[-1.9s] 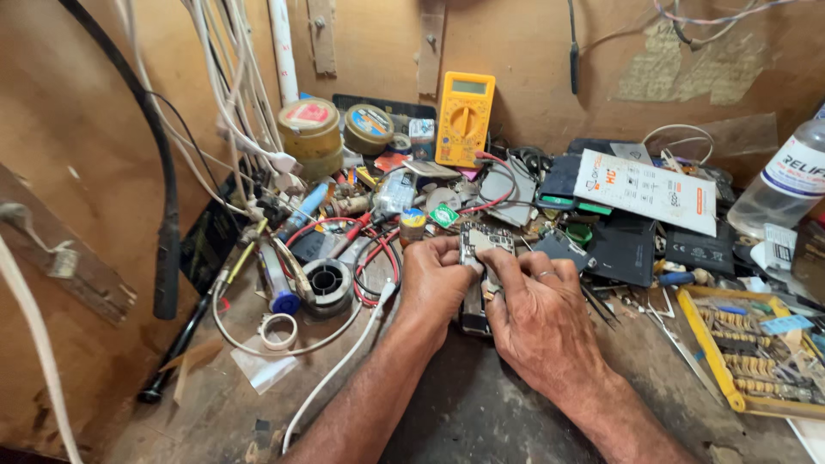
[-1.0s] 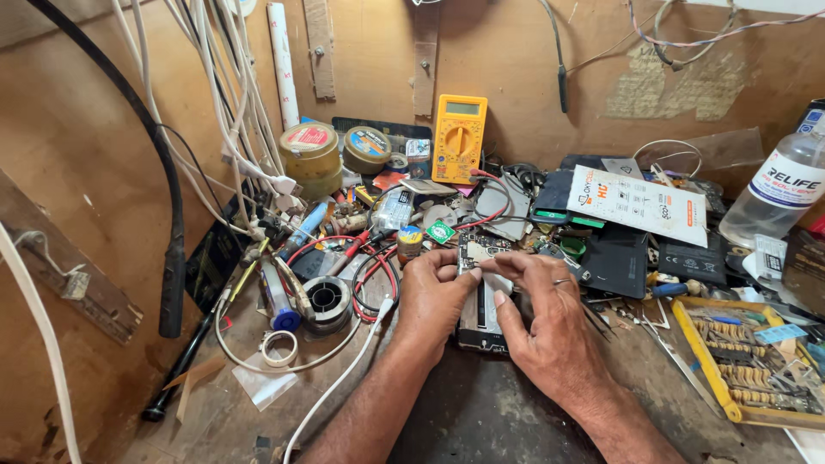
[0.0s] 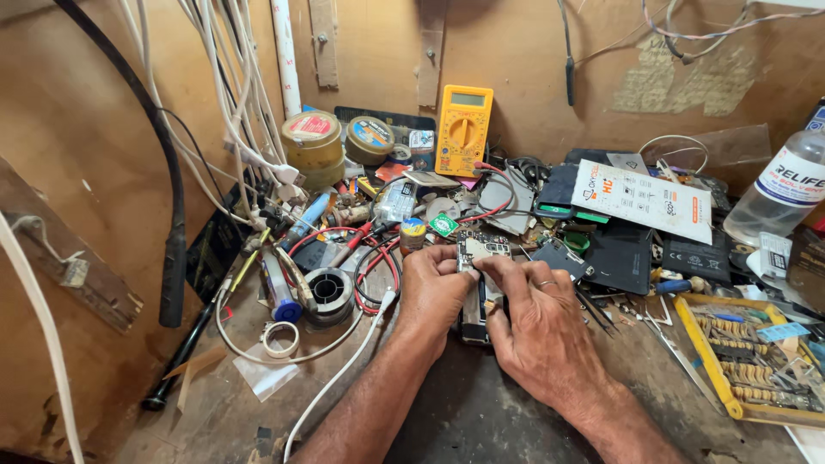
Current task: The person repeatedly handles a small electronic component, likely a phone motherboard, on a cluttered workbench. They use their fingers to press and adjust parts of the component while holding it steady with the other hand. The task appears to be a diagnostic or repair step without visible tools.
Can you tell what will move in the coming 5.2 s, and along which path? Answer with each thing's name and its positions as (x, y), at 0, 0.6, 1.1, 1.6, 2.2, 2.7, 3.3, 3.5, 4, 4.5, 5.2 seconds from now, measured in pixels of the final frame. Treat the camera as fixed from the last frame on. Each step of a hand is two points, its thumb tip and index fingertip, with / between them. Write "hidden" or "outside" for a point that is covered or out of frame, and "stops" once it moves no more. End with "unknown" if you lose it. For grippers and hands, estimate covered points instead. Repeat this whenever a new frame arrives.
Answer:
opened smartphone with exposed motherboard: (482, 289) (490, 278) (489, 275) (485, 270) (482, 282) (490, 283) (486, 285) (485, 285) (494, 285) stops
left hand: (476, 272)/(472, 252) (470, 237)/(476, 239) (477, 239)/(476, 234) (474, 236)/(480, 238) (470, 248)/(470, 240) (467, 251)/(465, 238) (466, 250)/(463, 237) (467, 250)/(471, 237) (476, 253)/(485, 240) (481, 254)/(486, 237) (474, 247)/(481, 233)
right hand: (497, 309)/(487, 263) (513, 277)/(520, 248) (506, 283)/(502, 244) (504, 281)/(492, 241) (498, 300)/(485, 253) (516, 281)/(520, 248) (499, 299)/(486, 254) (499, 301)/(488, 257) (522, 286)/(534, 245) (531, 269)/(538, 238) (518, 234)/(517, 223)

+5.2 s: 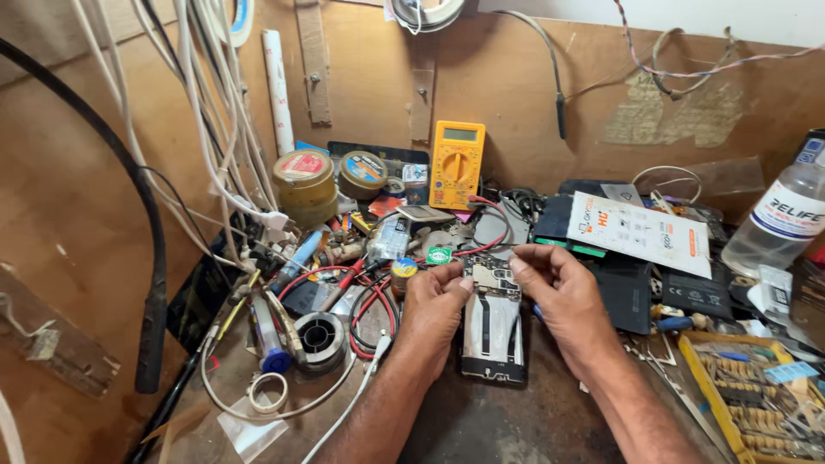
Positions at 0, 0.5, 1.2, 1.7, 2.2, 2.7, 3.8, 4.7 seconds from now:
right hand: (515, 267)/(513, 255) (496, 284)/(502, 256) (489, 288)/(499, 258) (493, 287)/(513, 249) (490, 289)/(512, 247) (492, 292)/(512, 248) (500, 302)/(492, 280) (493, 319)/(484, 283)

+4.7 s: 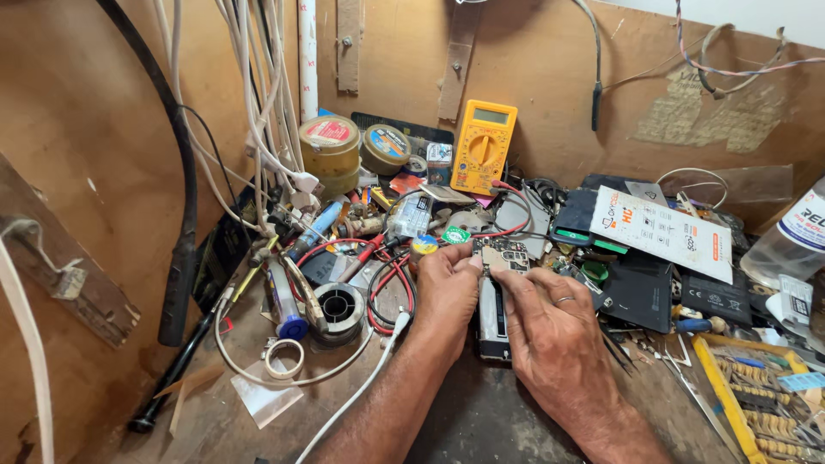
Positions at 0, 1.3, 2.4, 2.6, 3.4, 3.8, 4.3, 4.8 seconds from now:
left hand: (479, 256)/(485, 245) (481, 258)/(488, 247) (490, 272)/(495, 248) (490, 274)/(498, 249) (486, 273)/(493, 253) (490, 274)/(498, 253) stops
right hand: (508, 307)/(503, 270) (514, 303)/(509, 269) (530, 300)/(527, 271) (521, 304)/(514, 274) (511, 312)/(510, 278) (517, 272)/(525, 269) (511, 281)/(518, 276) (523, 283)/(528, 269)

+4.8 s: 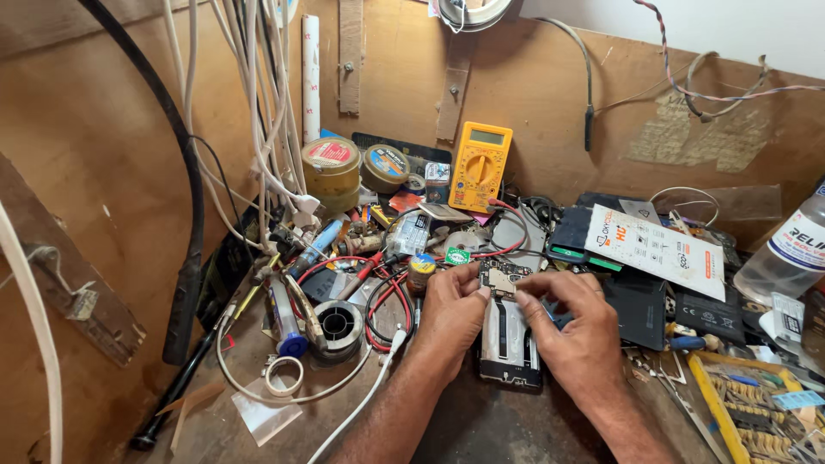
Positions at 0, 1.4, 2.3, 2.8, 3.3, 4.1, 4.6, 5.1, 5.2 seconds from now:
right hand: (520, 299)/(524, 286) (517, 307)/(516, 288) (527, 325)/(509, 291) (527, 331)/(507, 294) (518, 324)/(507, 295) (520, 319)/(519, 294) (533, 308)/(545, 285) (509, 292)/(529, 266) (509, 293)/(530, 266)

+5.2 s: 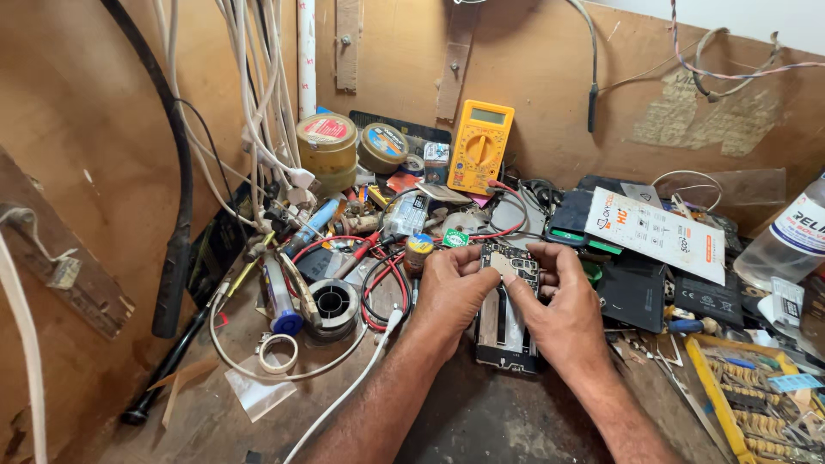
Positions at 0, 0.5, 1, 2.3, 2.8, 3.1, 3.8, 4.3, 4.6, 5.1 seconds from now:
opened smartphone with exposed motherboard: (508, 311) (508, 314) (508, 316) (519, 267) (487, 259) (497, 274) (494, 274) (492, 273) (485, 270) (495, 276)
left hand: (498, 273)/(499, 254) (497, 277)/(503, 259) (499, 279)/(507, 260) (529, 275)/(509, 256) (500, 270)/(482, 228) (505, 286)/(484, 238) (504, 283)/(480, 240) (506, 284)/(469, 236) (496, 284)/(469, 242) (501, 290)/(480, 241)
right hand: (507, 277)/(528, 249) (506, 279)/(524, 252) (507, 281)/(526, 254) (568, 278)/(562, 274) (537, 281)/(543, 284) (551, 299)/(560, 275) (533, 321)/(529, 287) (525, 324)/(529, 285) (515, 329)/(518, 282) (566, 293)/(569, 273)

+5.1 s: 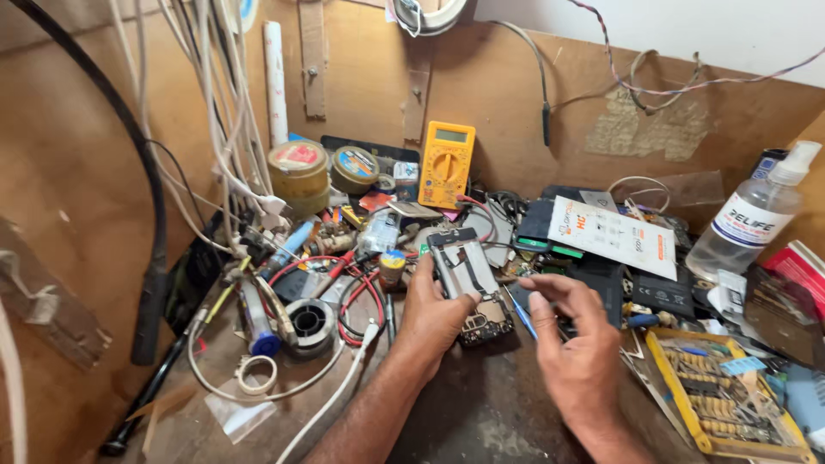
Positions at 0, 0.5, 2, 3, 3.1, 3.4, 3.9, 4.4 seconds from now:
left hand: (475, 298)/(454, 252) (482, 301)/(451, 239) stops
right hand: (533, 296)/(535, 276) (503, 306)/(506, 293) (505, 313)/(502, 298) (506, 300)/(510, 280) (504, 303)/(511, 281) stops

